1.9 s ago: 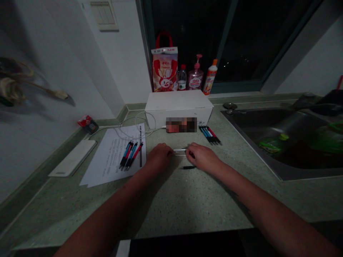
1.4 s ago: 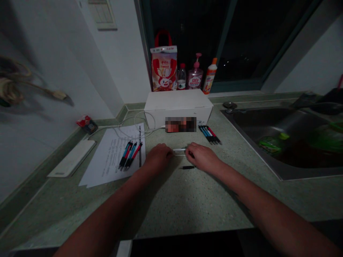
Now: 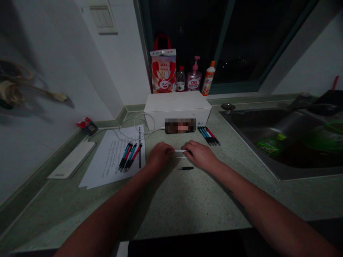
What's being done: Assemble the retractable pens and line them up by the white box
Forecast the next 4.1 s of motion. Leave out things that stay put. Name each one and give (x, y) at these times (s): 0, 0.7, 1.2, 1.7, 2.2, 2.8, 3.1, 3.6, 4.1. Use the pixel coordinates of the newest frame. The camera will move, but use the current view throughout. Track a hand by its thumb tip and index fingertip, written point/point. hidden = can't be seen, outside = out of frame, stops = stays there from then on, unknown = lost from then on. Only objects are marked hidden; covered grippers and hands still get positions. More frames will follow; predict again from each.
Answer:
white pen barrel with black clip: (181, 151) (194, 140) (189, 142) (190, 144) (192, 141) (185, 144) (184, 147) (186, 152) (186, 152)
black pen grip section: (187, 168) (187, 168) (187, 168) (187, 168) (180, 155) (170, 147) (173, 149) stops
thin white ink refill: (181, 158) (184, 158) (180, 143) (185, 138) (187, 138) (179, 144) (178, 148) hidden hidden
left hand: (171, 151)/(173, 152) (173, 156)/(175, 158) (170, 146)/(174, 146) (173, 147)/(169, 134) (178, 157)/(180, 156) (171, 147)/(174, 144) (172, 150)/(177, 148) (174, 151)/(176, 151) (173, 152)/(176, 153)
right hand: (185, 152)/(183, 152) (193, 140)/(190, 138) (191, 144)/(186, 141) (189, 146)/(181, 136) (192, 142)/(186, 139) (190, 145)/(183, 145) (186, 149)/(181, 148) (182, 153)/(181, 151) (182, 154)/(180, 153)

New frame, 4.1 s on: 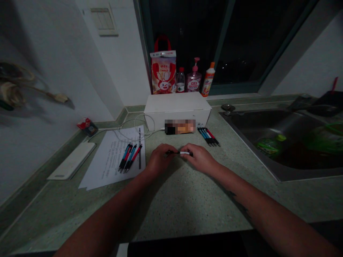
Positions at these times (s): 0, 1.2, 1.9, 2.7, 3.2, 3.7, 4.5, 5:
white pen barrel with black clip: (186, 153) (186, 152) (185, 152) (184, 152) (185, 143) (188, 146) (186, 146) (186, 143)
black pen grip section: (172, 152) (172, 152) (172, 152) (172, 152) (172, 148) (184, 158) (183, 158) (183, 152)
left hand: (173, 153)/(176, 154) (173, 152)/(176, 153) (174, 152)/(176, 152) (173, 152)/(175, 151) (173, 151)/(173, 150) (184, 167)/(183, 167) (184, 167)/(183, 166) (184, 165)/(185, 163)
right hand: (182, 155)/(180, 154) (181, 155)/(179, 151) (182, 153)/(180, 154) (183, 152)/(181, 155) (190, 139)/(191, 137) (188, 140)/(192, 136) (187, 142)/(188, 134) (181, 150)/(180, 135)

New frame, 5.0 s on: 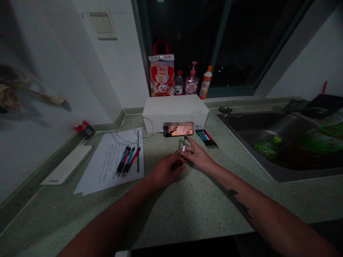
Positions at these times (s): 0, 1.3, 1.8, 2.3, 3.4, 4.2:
white pen barrel with black clip: (184, 146) (211, 133) hidden hidden hidden hidden
bunch of blue and red pens: (206, 138) (206, 138) (202, 137) (201, 136) (201, 135) (199, 134)
left hand: (182, 168)/(184, 165) (179, 165)/(183, 158) (179, 165)/(183, 159) (178, 164)/(183, 159) (178, 165)/(183, 159) (177, 162)/(181, 157)
right hand: (179, 153)/(179, 137) (210, 136)/(212, 132) (203, 141)/(203, 134) (199, 141)/(203, 133) (201, 140)/(202, 137) (199, 140)/(198, 133)

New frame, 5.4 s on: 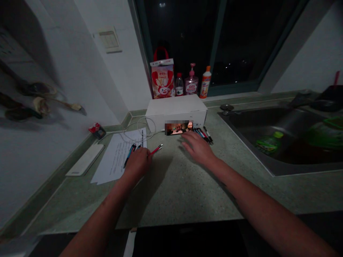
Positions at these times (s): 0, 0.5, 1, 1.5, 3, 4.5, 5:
red pen barrel with black clip: (156, 150) (183, 148) (182, 147) (181, 148) (191, 137) (180, 146) (179, 146)
black pen grip section: hidden (172, 150) (172, 149) (171, 148) (181, 162) stops
left hand: (150, 155)/(149, 157) (173, 151)/(176, 149) (172, 150)/(175, 148) (172, 148)/(174, 147) (177, 165)/(181, 165) (173, 155)/(178, 153) (175, 153)/(177, 153)
right hand: (183, 143)/(179, 137) (184, 147)/(182, 151) (184, 148)/(183, 151) (183, 146)/(183, 152) (188, 138)/(189, 138) (183, 148)/(181, 145) (183, 148)/(182, 147)

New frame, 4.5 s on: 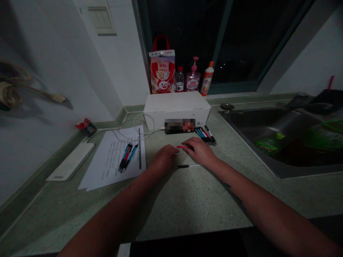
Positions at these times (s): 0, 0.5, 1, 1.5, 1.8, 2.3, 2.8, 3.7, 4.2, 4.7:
black pen grip section: (183, 166) (183, 166) (184, 165) (175, 156) (170, 151) (169, 153) (171, 149) (181, 149) stops
thin white ink refill: (194, 166) (194, 166) (195, 169) (181, 152) (181, 150) (182, 154) (181, 156) stops
left hand: (174, 155)/(179, 153) (176, 153)/(177, 153) (185, 167)/(185, 167) (176, 156)/(179, 154) (170, 153)/(173, 152) (169, 154)/(171, 154) (174, 151)/(173, 146) (174, 150)/(177, 152) stops
right hand: (185, 148)/(183, 145) (185, 148)/(183, 147) (185, 148)/(184, 150) (186, 153)/(184, 155) (189, 150)/(188, 152) (191, 153)/(189, 155) (184, 156)/(181, 151) (185, 149)/(184, 150) stops

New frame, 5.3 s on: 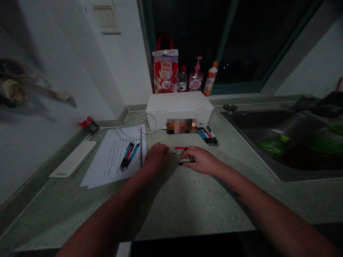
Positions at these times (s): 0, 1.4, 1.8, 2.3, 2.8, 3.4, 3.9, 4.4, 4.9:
black pen grip section: (188, 161) (185, 150) (183, 150) (185, 150) (184, 149) (189, 166) stops
left hand: (164, 152)/(169, 151) (180, 152)/(180, 151) (178, 151)/(179, 151) (179, 150)/(179, 150) (180, 151)/(180, 151) (182, 164)/(183, 165) (171, 154)/(174, 157) (174, 156)/(177, 159) (177, 154)/(179, 155)
right hand: (185, 165)/(182, 160) (184, 152)/(184, 151) (185, 150)/(185, 153) (184, 153)/(183, 148) (185, 152)/(184, 152) (189, 156)/(188, 156) (190, 155)/(189, 157) (188, 155)/(188, 158) (185, 153)/(184, 152)

